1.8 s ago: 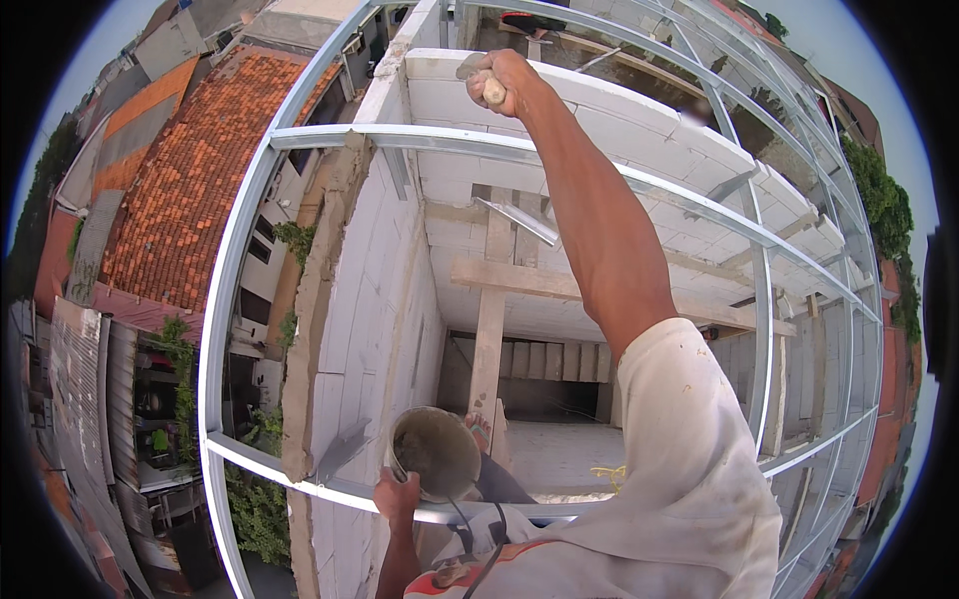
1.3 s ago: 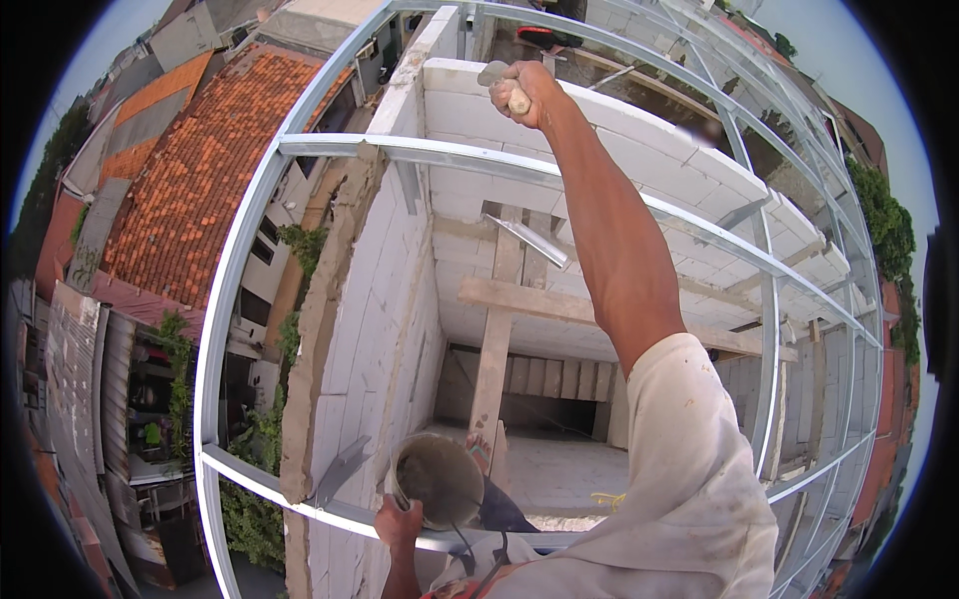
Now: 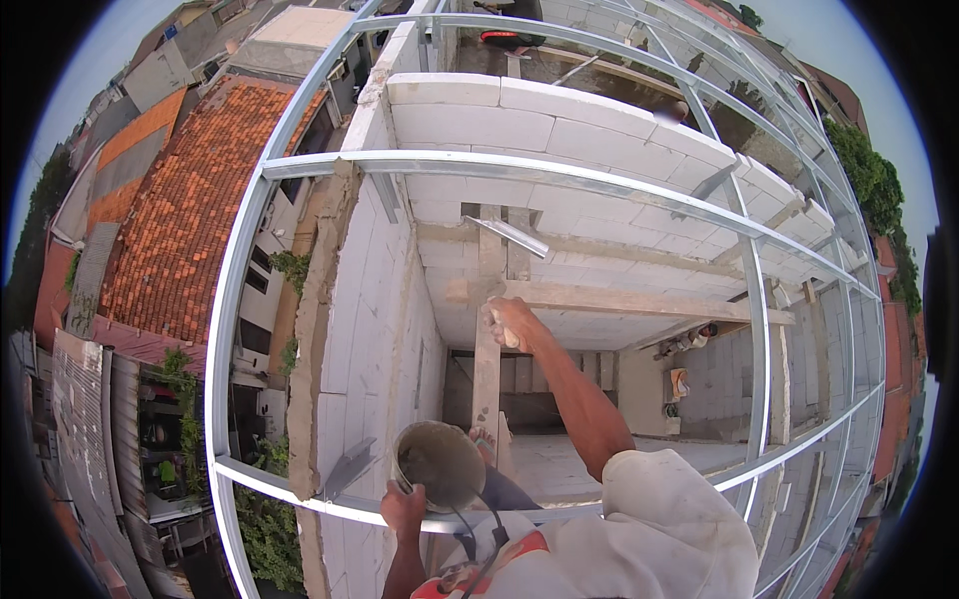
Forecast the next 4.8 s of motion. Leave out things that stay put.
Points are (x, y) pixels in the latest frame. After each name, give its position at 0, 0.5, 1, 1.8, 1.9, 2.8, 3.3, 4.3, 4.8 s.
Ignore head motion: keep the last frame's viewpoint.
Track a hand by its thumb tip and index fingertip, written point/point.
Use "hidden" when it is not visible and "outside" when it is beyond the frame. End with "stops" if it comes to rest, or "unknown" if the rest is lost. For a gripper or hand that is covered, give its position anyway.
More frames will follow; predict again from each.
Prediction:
masonry trowel: (487, 295) (435, 79) (466, 225) (443, 173) (448, 212) (600, 445) (577, 459) (591, 460) (571, 498)
right hand: (489, 303)/(487, 313) (431, 90)/(429, 96) (456, 230)/(456, 236) (450, 227)/(457, 224) (460, 262)/(466, 261) (589, 481)/(599, 478) (576, 496)/(590, 489) (577, 461)/(576, 462) (576, 499)/(583, 494)

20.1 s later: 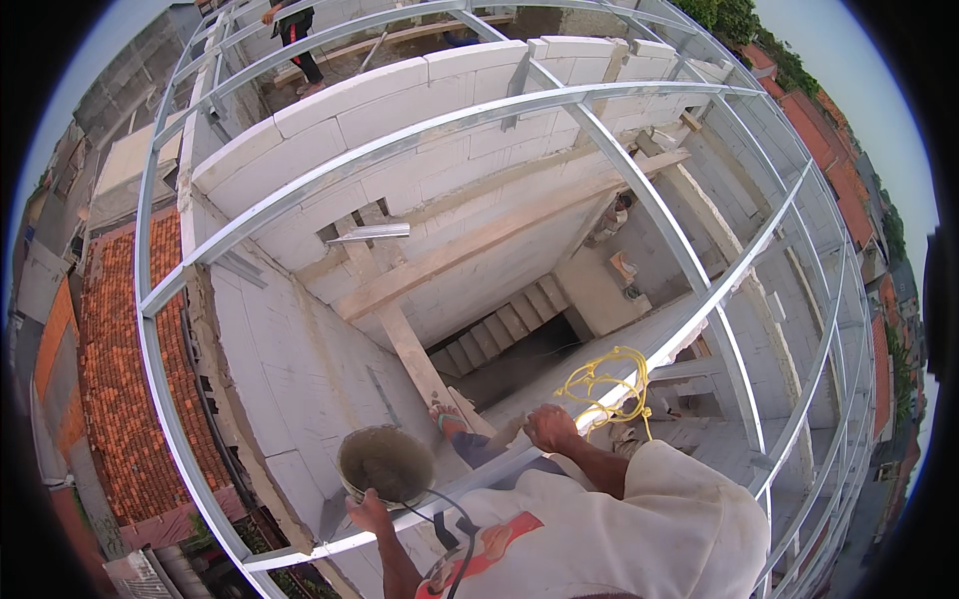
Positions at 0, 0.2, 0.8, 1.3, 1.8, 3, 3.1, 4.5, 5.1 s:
white mortar bucket: (385, 466) (377, 466) (352, 448) (341, 441) (340, 435) (341, 440) (342, 442) (345, 438) (375, 477)
masonry trowel: (508, 433) (515, 411) (373, 431) (367, 449) (372, 447) (368, 445) (367, 445) (373, 463) (357, 399)
left hand: (371, 493)/(364, 498) (361, 492)/(356, 497) (340, 476)/(335, 488) (329, 475)/(324, 489) (335, 474)/(328, 484) (335, 481)/(328, 491) (335, 481)/(327, 491) (338, 472)/(338, 490) (373, 503)/(369, 517)
right hand: (525, 428)/(535, 422) (523, 415)/(534, 409) (430, 434)/(429, 416) (407, 444)/(408, 433) (407, 442)/(415, 429) (409, 438)/(403, 425) (408, 434)/(400, 420) (410, 466)/(419, 457) (388, 402)/(404, 393)

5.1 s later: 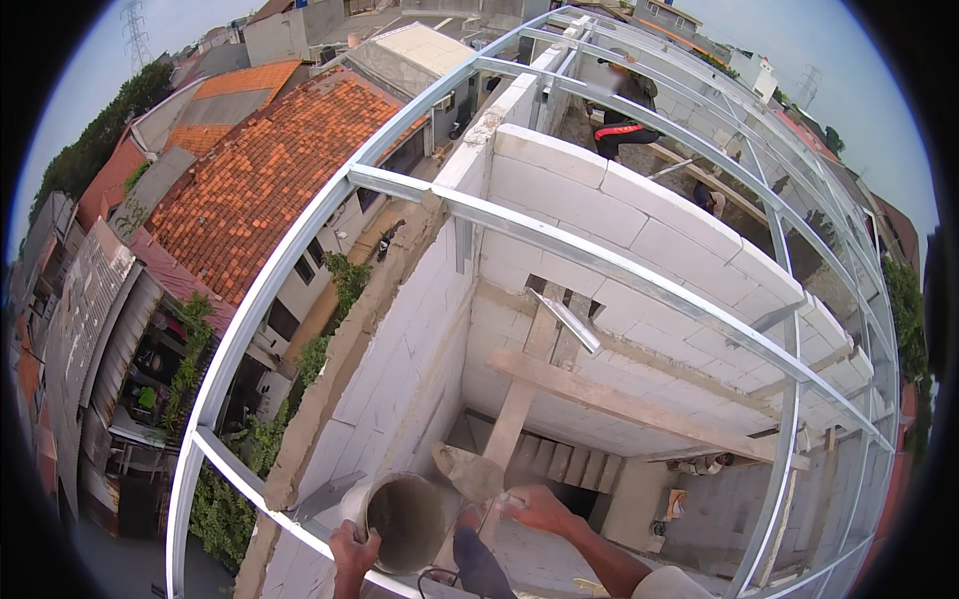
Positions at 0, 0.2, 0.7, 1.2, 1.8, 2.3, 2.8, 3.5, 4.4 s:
masonry trowel: (469, 472) (477, 439) (471, 271) (461, 178) (442, 177) (444, 179) (437, 177) (443, 185) (564, 554)
left hand: (373, 536)/(356, 541) (367, 538)/(353, 540) (371, 550)/(352, 551) (371, 549)/(355, 549) (373, 550)/(358, 556) (375, 549)/(360, 559) (374, 550)/(361, 560) (375, 551)/(361, 562) (372, 537)/(355, 536)
right hand: (496, 505)/(509, 505) (501, 473)/(509, 475) (496, 294)/(509, 307) (492, 191)/(498, 189) (471, 191)/(476, 188) (475, 192)/(480, 190) (470, 192)/(477, 190) (461, 190)/(476, 200) (562, 592)/(577, 584)

